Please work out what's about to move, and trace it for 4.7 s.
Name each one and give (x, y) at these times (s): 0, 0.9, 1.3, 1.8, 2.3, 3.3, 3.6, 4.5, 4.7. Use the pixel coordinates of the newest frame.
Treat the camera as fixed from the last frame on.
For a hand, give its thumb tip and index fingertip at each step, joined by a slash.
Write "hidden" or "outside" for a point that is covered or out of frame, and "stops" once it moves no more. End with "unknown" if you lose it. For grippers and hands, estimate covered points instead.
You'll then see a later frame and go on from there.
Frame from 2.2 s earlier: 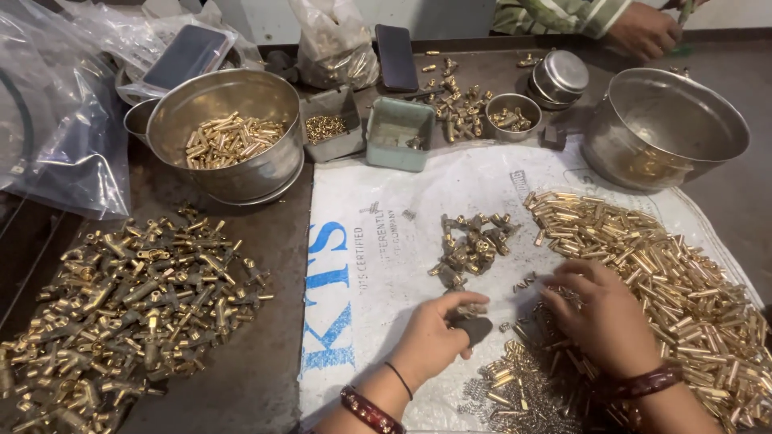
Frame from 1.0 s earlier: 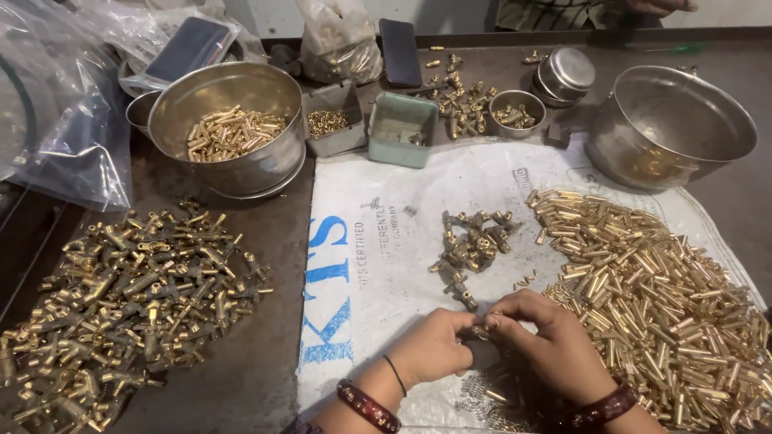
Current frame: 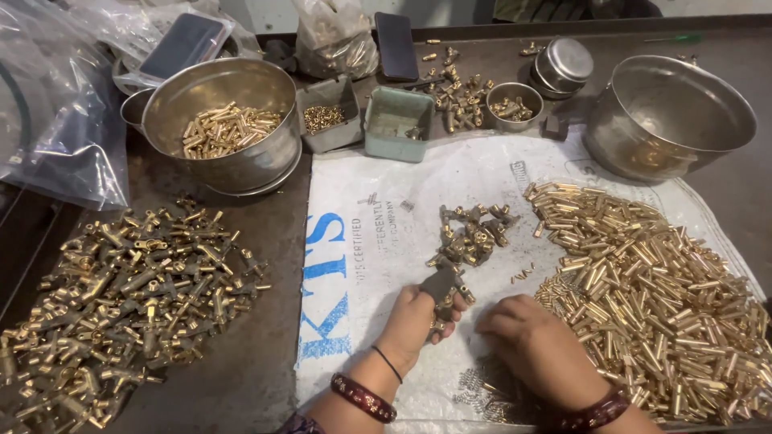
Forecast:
bunch of brass valve fittings: (448, 306) (449, 318) (454, 330) (442, 309) (450, 301) (468, 314) (465, 312) (461, 320) (452, 321)
left hand: (448, 288)/(462, 308) (442, 296)/(459, 309) (460, 298)/(470, 319) (437, 291)/(451, 299) (466, 310)/(478, 301) (473, 330)/(485, 313) (477, 322)/(485, 311) (472, 319)/(478, 327) (465, 312)/(472, 320)
right hand: (494, 344)/(485, 330) (473, 321)/(474, 307) (472, 326)/(477, 315) (475, 294)/(478, 281) (575, 274)/(572, 262) (510, 321)/(502, 308) (509, 321)/(496, 313) (503, 330)/(496, 319) (514, 321)/(506, 309)

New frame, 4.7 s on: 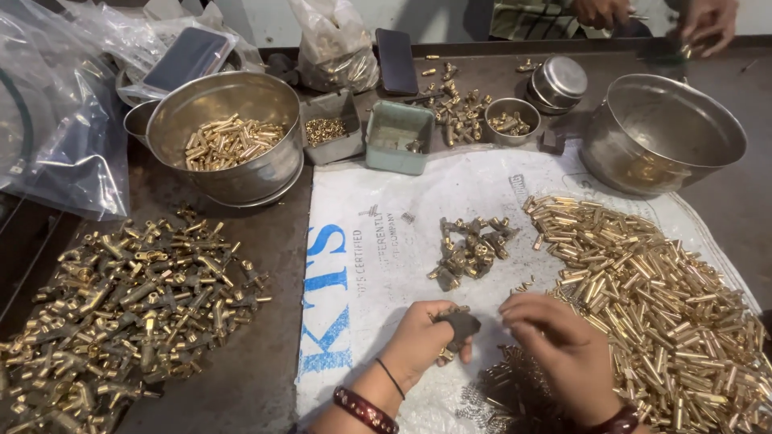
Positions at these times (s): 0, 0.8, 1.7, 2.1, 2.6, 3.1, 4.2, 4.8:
bunch of brass valve fittings: (454, 330) (468, 338) (477, 342) (479, 344) (466, 332) (456, 338) (448, 332) (446, 337)
left hand: (466, 321)/(473, 330) (476, 352)/(486, 333) (474, 359)/(493, 347) (479, 367)/(492, 357) (479, 336)/(487, 337) (467, 312)/(479, 332) (451, 306)/(469, 323) (448, 307)/(467, 319)
right hand: (515, 330)/(507, 319) (497, 341)/(490, 329) (523, 327)/(512, 305) (511, 340)/(498, 323) (538, 296)/(531, 280) (516, 302)/(512, 293) (500, 311)/(496, 302) (469, 328)/(469, 315)

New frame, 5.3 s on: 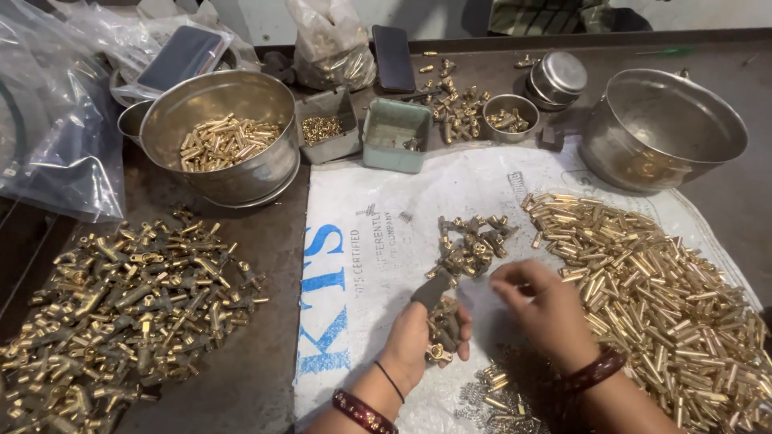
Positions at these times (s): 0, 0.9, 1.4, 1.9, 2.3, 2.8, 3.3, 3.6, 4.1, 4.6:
bunch of brass valve fittings: (442, 328) (445, 325) (469, 310) (474, 318) (477, 325) (472, 329) (471, 326) (477, 330) (481, 339) (478, 353)
left hand: (436, 293)/(464, 319) (444, 297)/(456, 300) (477, 315)/(489, 296) (487, 328)/(490, 313) (487, 341)/(500, 323) (483, 347)/(495, 326) (483, 345)/(486, 327) (486, 350)/(496, 334) (489, 360)/(495, 340) (492, 351)/(503, 352)
right hand: (497, 291)/(496, 281) (479, 325)/(472, 307) (552, 304)/(551, 291) (543, 324)/(543, 309) (537, 316)/(541, 302) (512, 328)/(507, 318) (536, 328)/(542, 308) (529, 320)/(517, 310) (513, 324)/(502, 321) (506, 341)/(493, 331)

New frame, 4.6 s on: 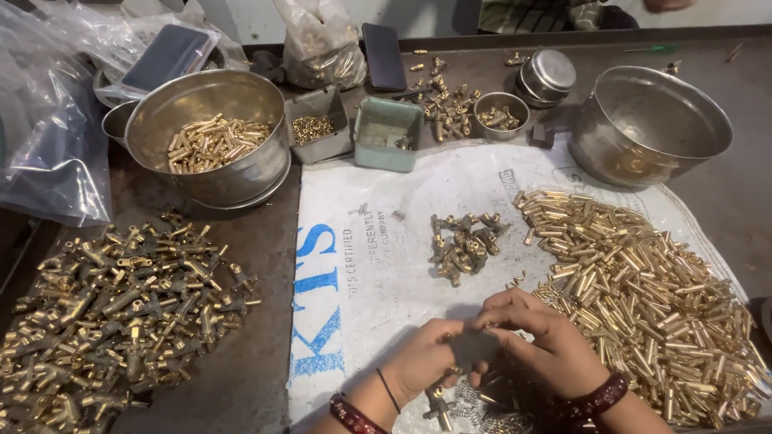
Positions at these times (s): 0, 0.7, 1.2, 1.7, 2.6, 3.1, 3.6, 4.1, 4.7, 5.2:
bunch of brass valve fittings: (466, 352) (444, 332) (444, 333) (443, 332) (443, 331) hidden hidden hidden hidden hidden
small bunch of brass valve fittings: hidden hidden hidden hidden hidden hidden hidden (412, 250) (478, 331) (467, 328)
left hand: (480, 349)/(490, 350) (442, 300)/(460, 325) (440, 304)/(459, 317) (441, 302)/(461, 315) (431, 294)/(451, 296) (142, 270)/(99, 241) (438, 297)/(451, 259) (428, 280)/(428, 238) (493, 346)/(492, 323) (469, 351)/(480, 335)
right hand: (493, 339)/(480, 330) (530, 275)/(520, 271) (466, 328)/(464, 313) (467, 331)/(473, 319) (482, 323)/(475, 302) (540, 311)/(536, 296) (506, 327)/(504, 313) (555, 300)/(553, 287) (514, 342)/(507, 324) (503, 331)/(502, 312)

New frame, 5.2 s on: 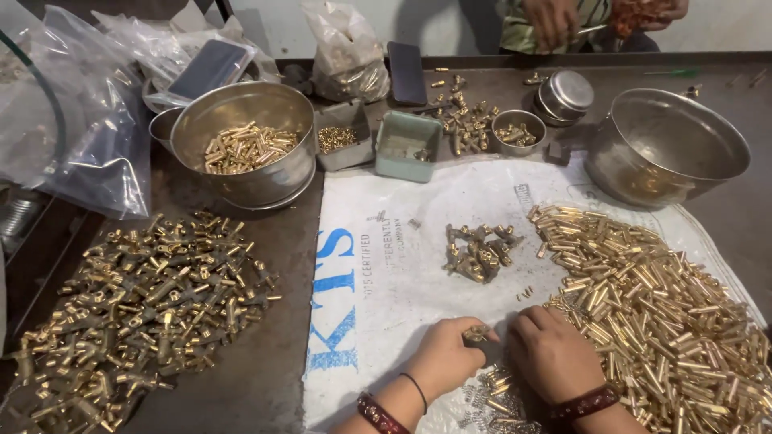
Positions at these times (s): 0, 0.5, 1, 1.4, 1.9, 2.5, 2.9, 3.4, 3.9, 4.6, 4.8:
small bunch of brass valve fittings: (478, 334) (484, 345) (470, 322) (470, 324) (485, 336) (482, 350) (461, 342) (457, 333) (462, 339) (421, 341) (415, 337)
left hand: (478, 356)/(490, 341) (486, 363)/(499, 336) (473, 345)/(491, 329) (470, 344)/(490, 326) (481, 358)/(497, 343) (491, 336)/(500, 356) (471, 316)/(484, 340) (457, 311)/(476, 337) (453, 321)/(467, 337) (410, 315)/(433, 338) (402, 321)/(426, 337)
right hand: (513, 338)/(513, 320) (501, 343)/(499, 328) (572, 300)/(571, 287) (574, 289)/(571, 279) (516, 327)/(504, 314) (519, 329)/(511, 313) (520, 340)/(513, 330) (507, 336)/(507, 326) (476, 343)/(477, 328) (438, 343)/(443, 326) (428, 340)/(433, 327)

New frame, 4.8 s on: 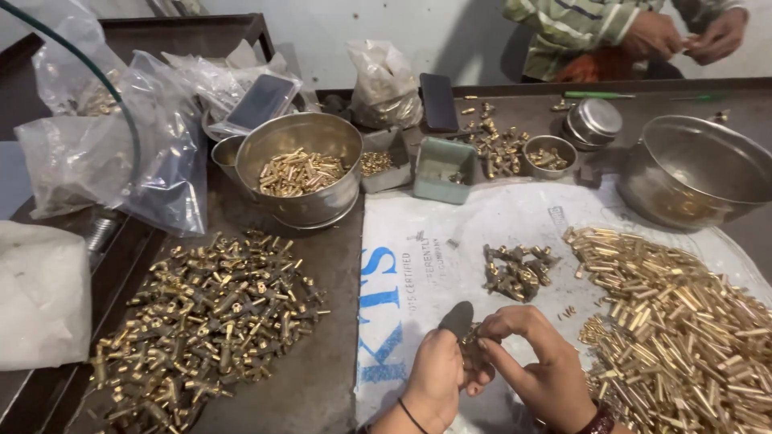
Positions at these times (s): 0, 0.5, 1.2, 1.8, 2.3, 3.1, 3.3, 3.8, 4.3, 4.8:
small bunch of brass valve fittings: (472, 345) (479, 326) (476, 317) (456, 305) (483, 291) (461, 287) (468, 294) (480, 304) (465, 291) (471, 294)
left hand: (458, 330)/(483, 345) (480, 314)/(491, 333) (482, 340)/(486, 315) (466, 319)/(473, 314) (491, 309)/(498, 293) (477, 295)/(485, 295) (479, 307)/(485, 303) (485, 315)/(482, 307) (469, 306)/(486, 294) (479, 308)/(487, 303)
right hand: (489, 347)/(494, 334) (541, 292)/(538, 275) (530, 341)/(523, 328) (522, 395)/(512, 381) (513, 312)/(511, 296) (498, 301)/(491, 286) (505, 298)/(496, 297) (494, 301)/(487, 289) (586, 257)/(575, 248) (501, 284)/(491, 273)

